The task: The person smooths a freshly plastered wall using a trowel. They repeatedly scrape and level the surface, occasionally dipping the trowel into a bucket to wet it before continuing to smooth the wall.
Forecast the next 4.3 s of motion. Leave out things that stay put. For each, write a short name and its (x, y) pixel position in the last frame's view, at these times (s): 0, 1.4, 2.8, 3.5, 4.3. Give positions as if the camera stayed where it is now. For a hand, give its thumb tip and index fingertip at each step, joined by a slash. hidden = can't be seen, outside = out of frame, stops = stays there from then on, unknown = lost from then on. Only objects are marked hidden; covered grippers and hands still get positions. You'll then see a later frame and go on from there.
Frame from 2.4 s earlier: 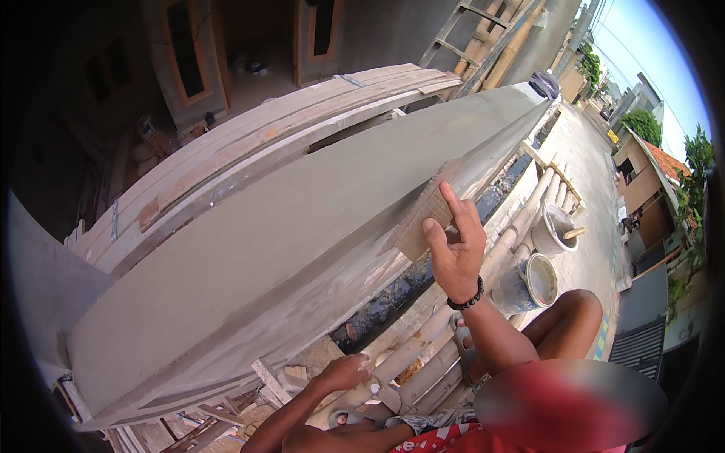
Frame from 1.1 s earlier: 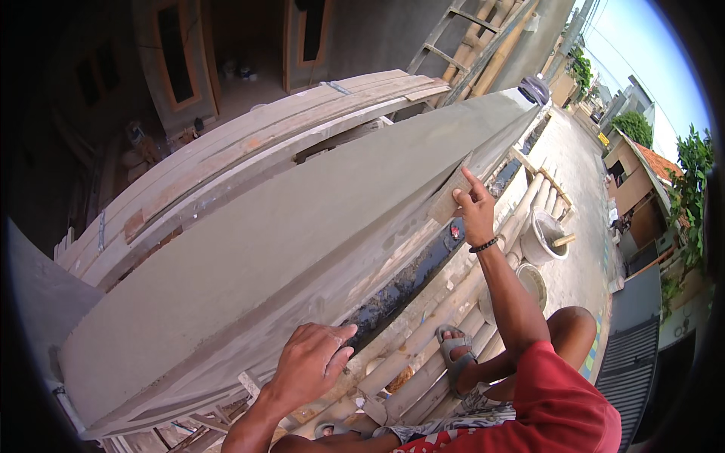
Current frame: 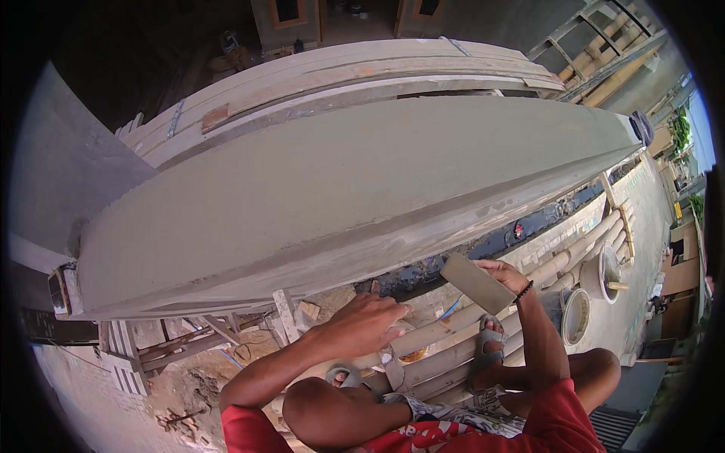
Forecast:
flat trowel with wooden block handle: (478, 283) (565, 325) (469, 263) (442, 276) (306, 262)
left hand: (400, 333)/(406, 312) (401, 339)/(405, 323) (463, 327)/(452, 279) (472, 302)/(446, 301) (328, 261)/(287, 266)
right hand: (485, 274)/(471, 266) (568, 322)/(570, 319) (466, 271)/(448, 274) (447, 282)/(435, 284) (455, 279)/(445, 278)

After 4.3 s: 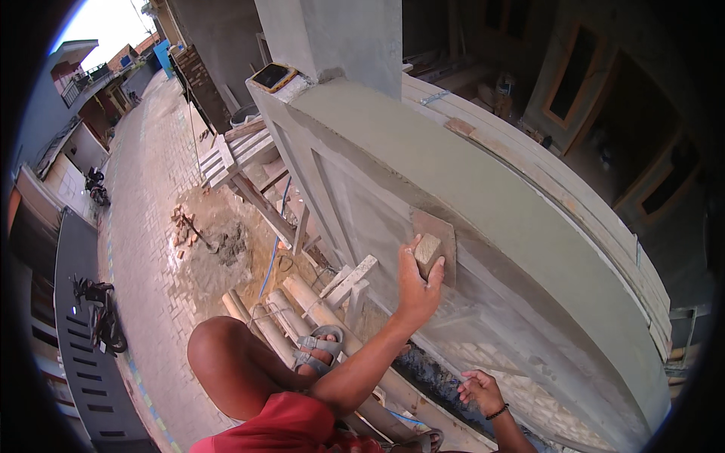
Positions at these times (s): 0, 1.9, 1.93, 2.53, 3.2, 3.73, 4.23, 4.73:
flat trowel with wooden block handle: (433, 249) (434, 197) (414, 212) (411, 226) (415, 174) (403, 177) (378, 183) (362, 190)
left hand: (443, 264)/(422, 238) (425, 224)/(401, 186) (419, 228)/(396, 193) (416, 234)/(394, 203) (412, 199)/(389, 166) (404, 191)/(381, 159) (380, 193)/(360, 172) (369, 194)/(353, 179)
right hand: (467, 384)/(462, 377) (477, 386)/(473, 378) stops

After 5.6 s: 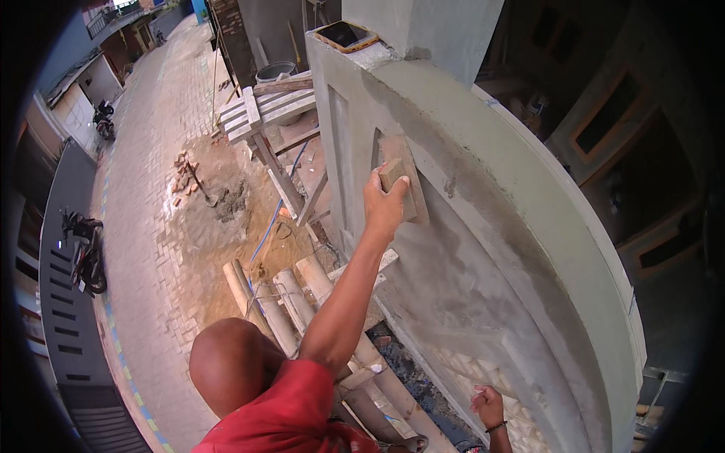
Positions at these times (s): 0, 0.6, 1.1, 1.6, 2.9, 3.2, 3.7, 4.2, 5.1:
flat trowel with wooden block handle: (400, 178) (415, 138) (409, 119) (399, 107) (433, 188) (418, 223) (452, 258) (444, 310) (470, 413)
left hand: (411, 181)/(397, 164) (420, 145)/(400, 119) (413, 123)/(392, 100) (401, 111)/(384, 94) (438, 190)/(420, 167) (424, 221)/(404, 203) (465, 261)/(443, 234) (445, 318)/(437, 298) (454, 406)/(464, 395)
right hand: (478, 399)/(475, 391) (478, 398)/(475, 390) (477, 396)/(475, 388) (473, 395)/(472, 387) (464, 405)/(465, 396) (459, 407)/(460, 399) (454, 411)/(455, 403) (447, 408)/(447, 400) (483, 431)/(474, 412)

